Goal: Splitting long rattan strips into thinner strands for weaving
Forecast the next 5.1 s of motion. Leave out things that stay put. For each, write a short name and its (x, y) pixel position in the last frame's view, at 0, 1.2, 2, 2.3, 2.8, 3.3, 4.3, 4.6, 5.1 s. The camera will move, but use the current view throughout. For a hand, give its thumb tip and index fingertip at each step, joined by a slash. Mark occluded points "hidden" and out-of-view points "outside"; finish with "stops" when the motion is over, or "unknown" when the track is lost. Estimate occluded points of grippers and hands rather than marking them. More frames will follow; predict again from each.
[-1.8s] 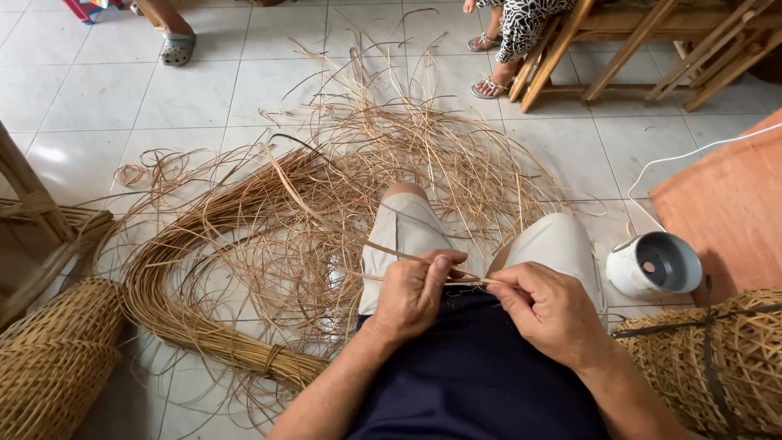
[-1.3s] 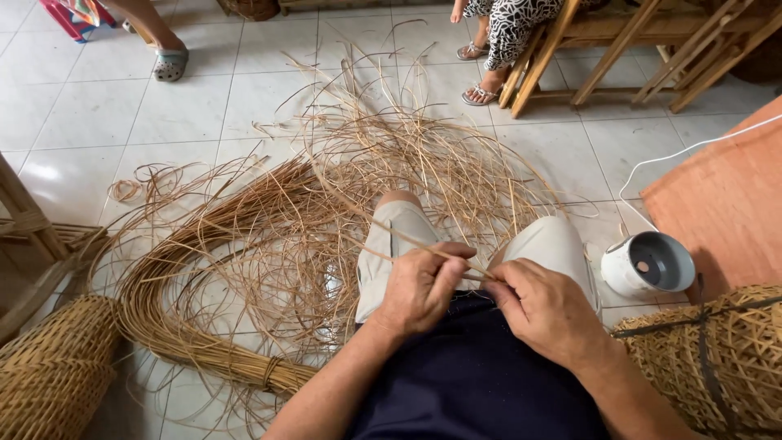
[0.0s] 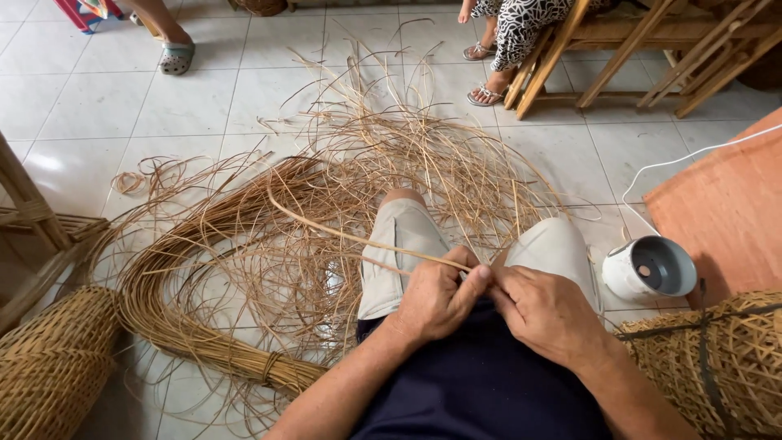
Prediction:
left hand: (485, 269)/(480, 280) (485, 274)/(477, 291) (426, 240)/(431, 263) (469, 264)/(459, 274) (471, 265)/(475, 288) (431, 251)/(428, 272) (442, 268)/(428, 285) (449, 261)/(432, 273) (475, 269)/(467, 288)
right hand: (490, 290)/(502, 296) (492, 291)/(510, 301) (528, 286)/(524, 287) (487, 293)/(490, 287) (494, 292)/(496, 290) (523, 294)/(522, 268) (524, 277)/(521, 287) (500, 285)/(493, 275) (494, 286)/(499, 292)

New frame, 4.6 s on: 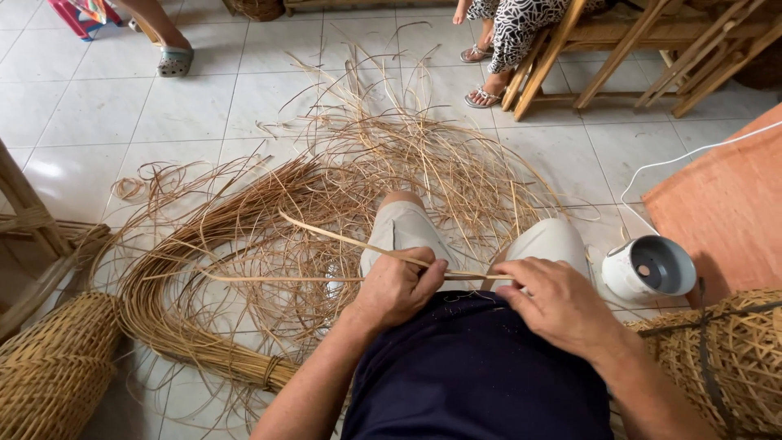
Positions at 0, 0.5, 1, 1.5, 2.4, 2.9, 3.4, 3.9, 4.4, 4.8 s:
long rattan strip: (477, 276) (481, 282) (484, 266) (476, 263) (475, 296) (488, 275) (492, 283) (483, 287) stops
left hand: (446, 262)/(430, 275) (472, 270)/(464, 289) (403, 255)/(390, 279) (439, 274)/(422, 277) (442, 292)/(422, 309) (495, 285)/(461, 289) (500, 283)/(481, 302) (450, 280)/(438, 303) (493, 287)/(463, 309) (454, 279)/(447, 299)
right hand: (498, 285)/(491, 276) (491, 287)/(497, 292) (549, 280)/(548, 281) (492, 281)/(495, 278) (508, 294)/(503, 295) (496, 289)/(518, 292) (503, 296)/(510, 292) (522, 300)/(517, 288) (493, 306)/(496, 300) (514, 296)/(510, 296)

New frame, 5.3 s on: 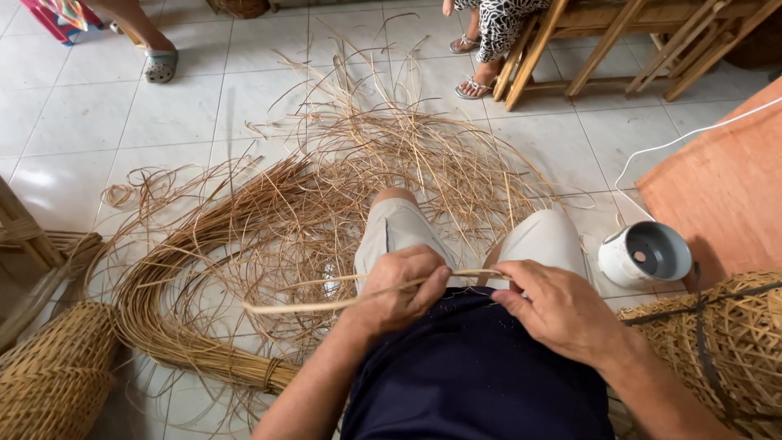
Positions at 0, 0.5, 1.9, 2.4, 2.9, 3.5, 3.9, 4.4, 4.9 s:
long rattan strip: (474, 273) (488, 287) (489, 267) (482, 258) (478, 252) (480, 261) (471, 260) (474, 264) (469, 267)
left hand: (446, 270)/(441, 280) (489, 279)/(469, 303) (496, 261)/(482, 280) (417, 226)/(428, 247) (489, 261)/(471, 276) (419, 237)/(431, 251) (486, 262)/(461, 270) (465, 246)/(472, 273) (435, 228)/(460, 254)
right hand: (495, 299)/(493, 272) (495, 300)/(521, 305) (502, 278)/(525, 287) (538, 274)/(542, 271) (489, 273)/(500, 272) (518, 275)/(528, 277) (488, 279)/(492, 271) (485, 271)/(479, 279) (486, 275)/(482, 283)

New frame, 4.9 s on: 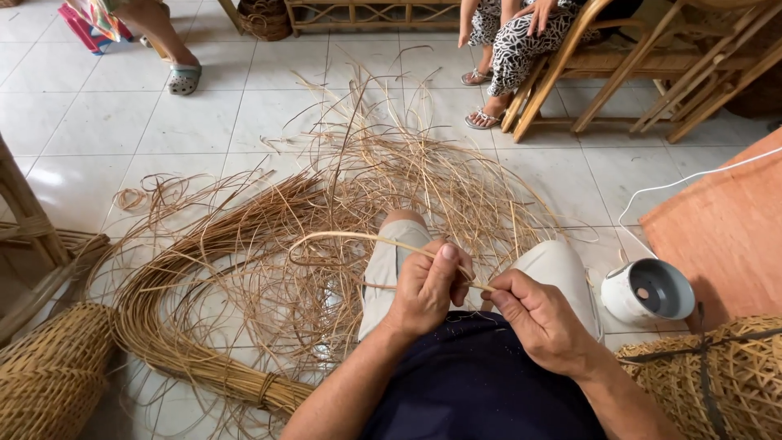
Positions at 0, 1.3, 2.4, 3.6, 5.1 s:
long rattan strip: (479, 286) (484, 296) (473, 300) (468, 295) (480, 312)
left hand: (449, 245)/(471, 272) (480, 283)/(461, 290) (441, 239)/(442, 256) (403, 264)/(403, 269) (473, 293)/(457, 304)
right hand: (495, 295)/(490, 303) (493, 307)/(500, 311) (485, 314)/(490, 316) (520, 315)/(522, 316) (494, 316)/(507, 322)

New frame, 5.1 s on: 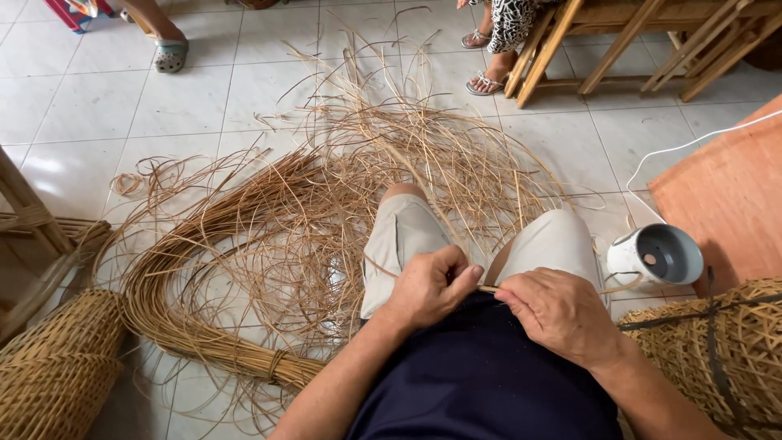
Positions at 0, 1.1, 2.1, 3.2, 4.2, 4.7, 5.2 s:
long rattan strip: (484, 288) (480, 277) (468, 288) (467, 305) (465, 263) (473, 275) (474, 304)
left hand: (477, 269)/(460, 281) (490, 268)/(466, 277) (427, 278)/(424, 295) (464, 303)/(436, 319) (450, 293)/(446, 267) (473, 294)/(467, 294) (478, 303)/(457, 315)
right hand: (498, 293)/(512, 299) (474, 291)/(492, 295) (509, 296)/(507, 297) (469, 306)/(474, 314) (478, 279)/(493, 295) (490, 293)/(498, 299) (475, 307)/(481, 308)

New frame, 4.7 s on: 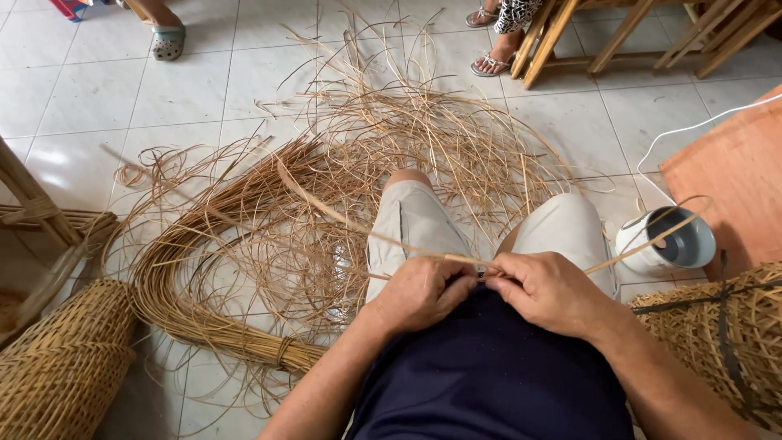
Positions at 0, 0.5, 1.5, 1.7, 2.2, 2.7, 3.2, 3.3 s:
long rattan strip: (477, 263) (478, 293) (471, 319) (469, 327) (471, 316) (453, 323) (434, 311) (434, 302)
left hand: (477, 282)/(471, 282) (482, 291)/(461, 304) (469, 326)/(454, 330) (462, 334)/(462, 342) (477, 316)/(446, 332) (437, 324)/(407, 335) (388, 317)/(359, 331) (391, 308)/(360, 319)
right hand: (495, 281)/(503, 286) (479, 295)/(485, 296) (472, 331)/(469, 318) (471, 341)/(475, 333) (475, 319)/(471, 325) (476, 321)/(466, 326) (482, 303)/(476, 313) (484, 300)/(478, 299)

